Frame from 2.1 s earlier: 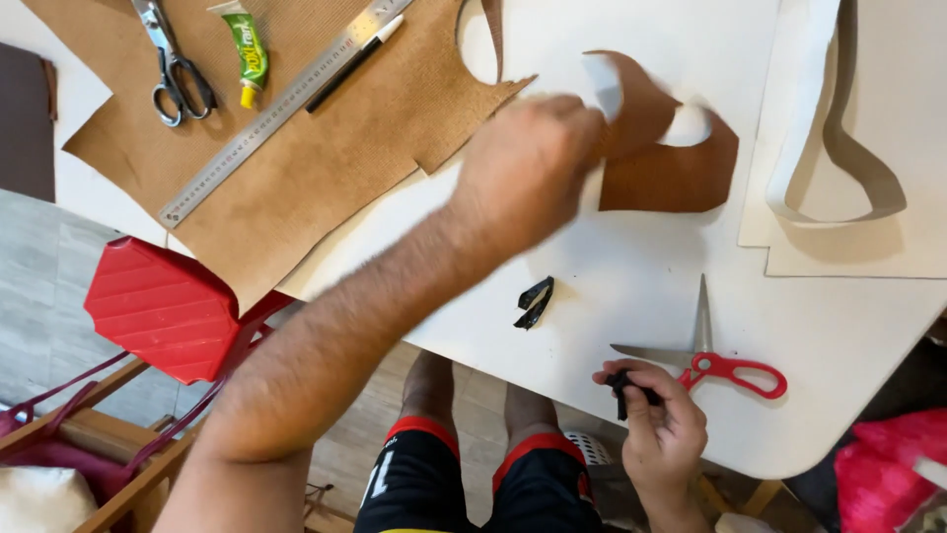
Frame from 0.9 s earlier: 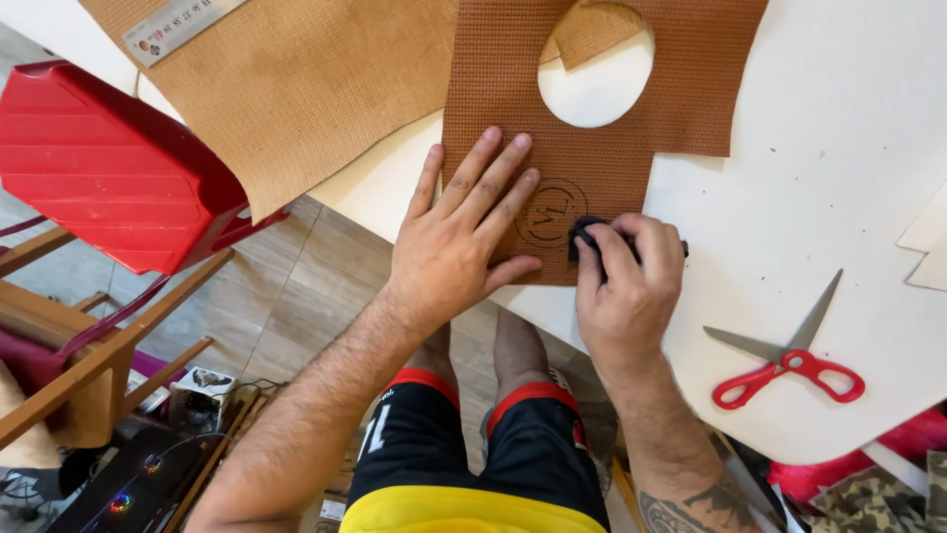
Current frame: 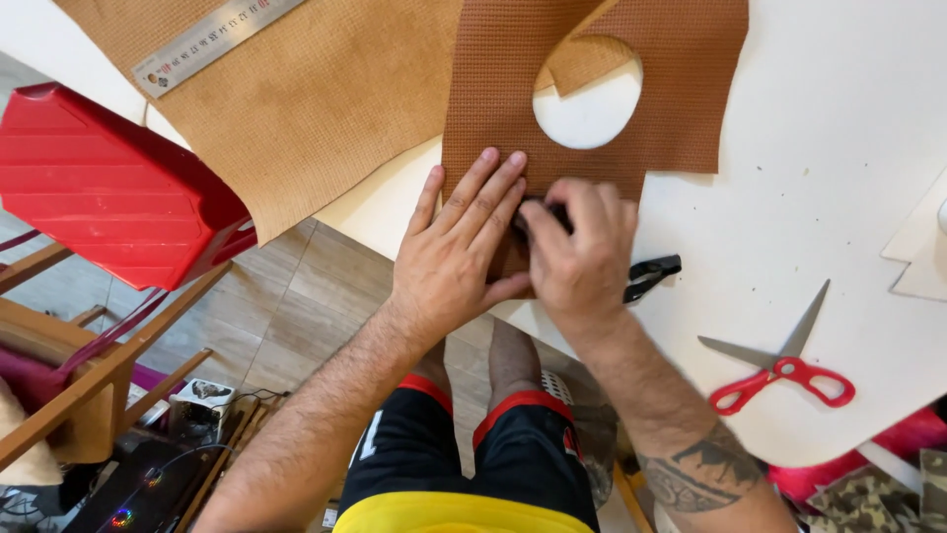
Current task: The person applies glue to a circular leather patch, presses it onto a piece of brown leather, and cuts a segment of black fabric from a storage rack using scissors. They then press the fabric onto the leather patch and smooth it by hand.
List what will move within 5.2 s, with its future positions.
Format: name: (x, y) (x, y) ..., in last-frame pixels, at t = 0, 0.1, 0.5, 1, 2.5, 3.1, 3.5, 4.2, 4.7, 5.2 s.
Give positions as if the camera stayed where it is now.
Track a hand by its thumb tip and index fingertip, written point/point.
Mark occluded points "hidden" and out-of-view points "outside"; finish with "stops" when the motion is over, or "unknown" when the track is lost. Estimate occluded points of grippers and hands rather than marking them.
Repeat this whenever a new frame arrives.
black fabric wad: (536, 216) (578, 197) (550, 241) (519, 234) (572, 258) (543, 262) (521, 212) (572, 210) (544, 184) (513, 237)
right hand: (534, 207)/(540, 204) (558, 210)/(567, 209) (544, 233)/(552, 232) (522, 220)/(519, 222) (565, 241)/(581, 233) (550, 254)/(557, 249) (530, 212)/(536, 209) (553, 224)/(560, 219) (547, 194)/(555, 185) (519, 227)/(517, 227)

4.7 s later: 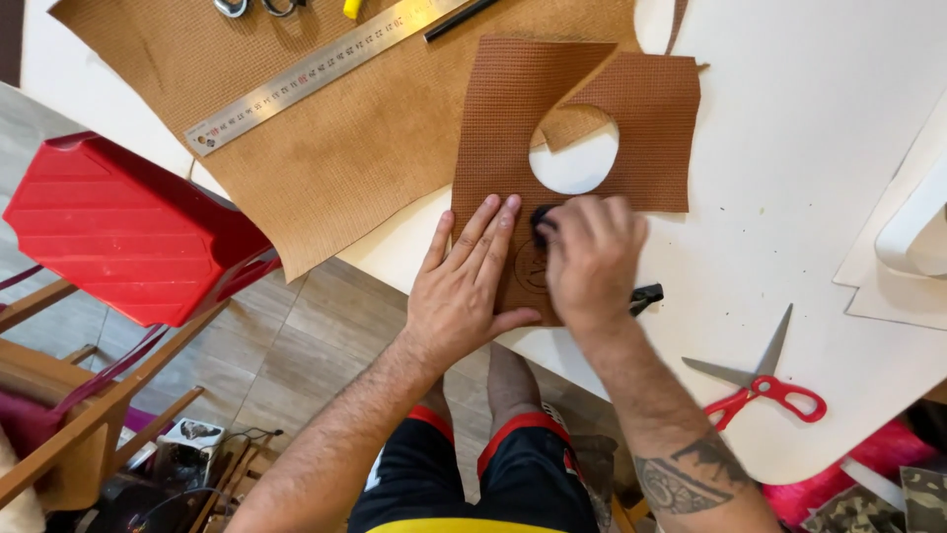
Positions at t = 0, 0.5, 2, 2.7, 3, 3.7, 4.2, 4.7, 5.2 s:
black fabric wad: (543, 224) (517, 270) (562, 297) (519, 265) (512, 284) (527, 278) (552, 246) (565, 241) (521, 270)
right hand: (546, 232)/(552, 224) (522, 261)/(520, 261) (557, 287)/(570, 289) (529, 256)/(536, 261) (523, 276)/(525, 279) (535, 269)/(543, 274) (561, 245)/(563, 242) (569, 248)/(570, 245) (531, 261)/(529, 258)

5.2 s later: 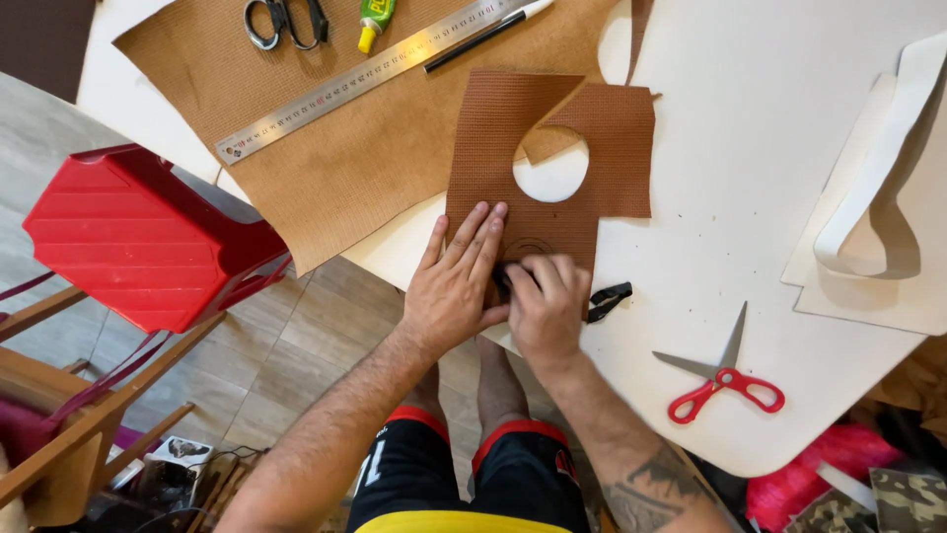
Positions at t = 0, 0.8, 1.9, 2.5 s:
brown leather piece with oval cutout and logo: (539, 206) (539, 206) (533, 212) (523, 223)
black fabric wad: (505, 277) (527, 247) (666, 180) (666, 180)
red-handled scissors: (725, 378) (725, 378) (733, 384) (720, 399)
left hand: (526, 317)/(499, 219) (523, 320)/(499, 224) (467, 304)/(407, 302) (466, 288)/(458, 295)
right hand: (514, 268)/(512, 264) (530, 258)/(530, 254) (683, 411)/(730, 390) (695, 420)/(709, 404)

